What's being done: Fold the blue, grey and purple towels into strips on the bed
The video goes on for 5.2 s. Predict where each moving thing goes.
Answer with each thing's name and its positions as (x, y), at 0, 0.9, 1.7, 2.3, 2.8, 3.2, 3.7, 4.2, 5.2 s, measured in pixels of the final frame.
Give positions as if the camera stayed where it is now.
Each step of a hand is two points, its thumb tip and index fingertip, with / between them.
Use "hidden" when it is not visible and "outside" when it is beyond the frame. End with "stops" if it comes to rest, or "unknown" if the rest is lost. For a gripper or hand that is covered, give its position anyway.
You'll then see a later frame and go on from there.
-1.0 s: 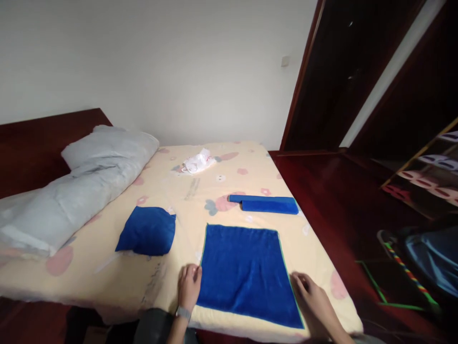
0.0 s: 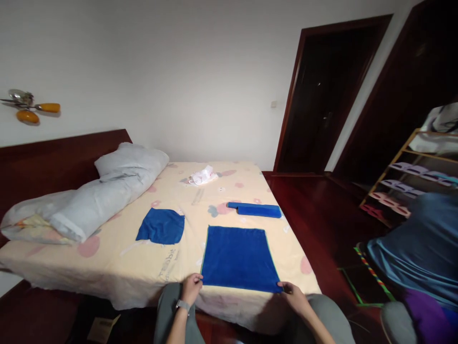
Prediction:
left hand: (203, 281)/(204, 280) (201, 267)/(201, 270) (201, 269)/(202, 272) (201, 273)/(201, 275) (199, 272)/(200, 272) (198, 272)/(200, 271) (230, 294)/(236, 278) (228, 297)/(236, 278) (201, 281)/(208, 271)
right hand: (282, 292)/(277, 285) (282, 277)/(277, 277) unknown

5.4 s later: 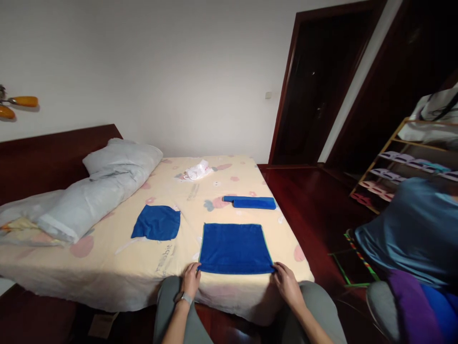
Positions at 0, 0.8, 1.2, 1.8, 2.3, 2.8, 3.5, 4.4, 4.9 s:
left hand: (197, 271)/(203, 263) (197, 264)/(200, 261) (196, 261)/(198, 257) (198, 260)/(199, 257) (196, 260)/(198, 258) (201, 263)/(200, 259) (201, 263)/(198, 268) (210, 272)/(213, 263) (222, 284)/(226, 266)
right hand: (276, 273)/(271, 265) (276, 266)/(272, 263) (277, 265)/(274, 263) (275, 267)/(273, 268) (274, 268)/(274, 271) (273, 266)/(275, 273) (271, 268)/(275, 276) (262, 276)/(259, 271) (256, 287)/(245, 268)

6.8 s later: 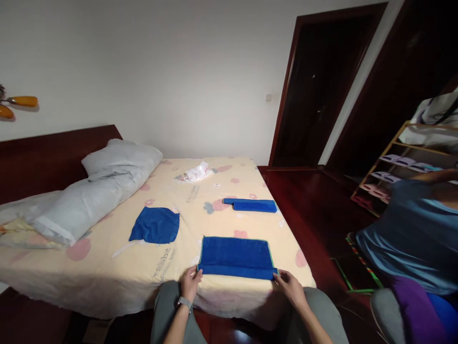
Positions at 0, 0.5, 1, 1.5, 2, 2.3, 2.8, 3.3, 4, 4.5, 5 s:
blue towel with green trim: (237, 257) (237, 259) (237, 260) (236, 260) (236, 260) (236, 260) (236, 255) (236, 261) (236, 269) stops

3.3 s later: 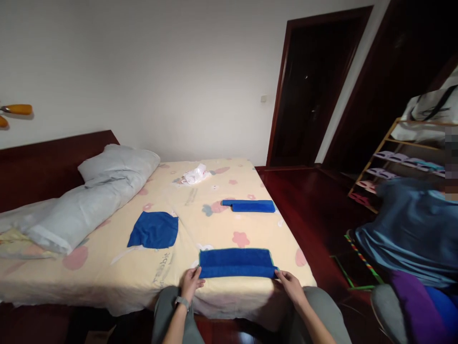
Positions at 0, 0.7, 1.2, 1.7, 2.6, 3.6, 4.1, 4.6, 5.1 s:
left hand: (202, 265)/(200, 270) (201, 274)/(202, 272) (211, 286)/(216, 271) (205, 286)/(211, 269) (202, 253)/(204, 254) (198, 253)/(201, 247) (206, 278)/(209, 265) (200, 276)/(203, 267) (196, 284)/(206, 273)
right hand: (276, 269)/(279, 277) (277, 274)/(277, 273) (275, 290)/(264, 275) (278, 289)/(267, 274) (272, 253)/(272, 258) (273, 251)/(273, 253) (271, 277)/(265, 267) (276, 276)/(271, 265) (282, 285)/(273, 273)

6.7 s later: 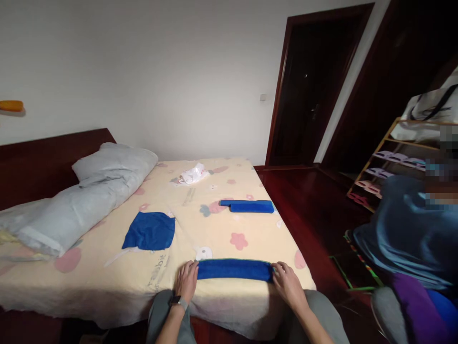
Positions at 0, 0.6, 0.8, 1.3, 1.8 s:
blue towel with green trim: (235, 269) (234, 263) (235, 259) (235, 258) (241, 268)
left hand: (198, 269)/(201, 261) (200, 260)/(200, 258) (201, 253)/(198, 260) (203, 250)/(200, 253) (205, 264)/(202, 259)
right hand: (274, 273)/(270, 265) (271, 265)/(269, 262) (269, 260)/(269, 262) (269, 257)/(271, 267) (279, 262)/(283, 270)

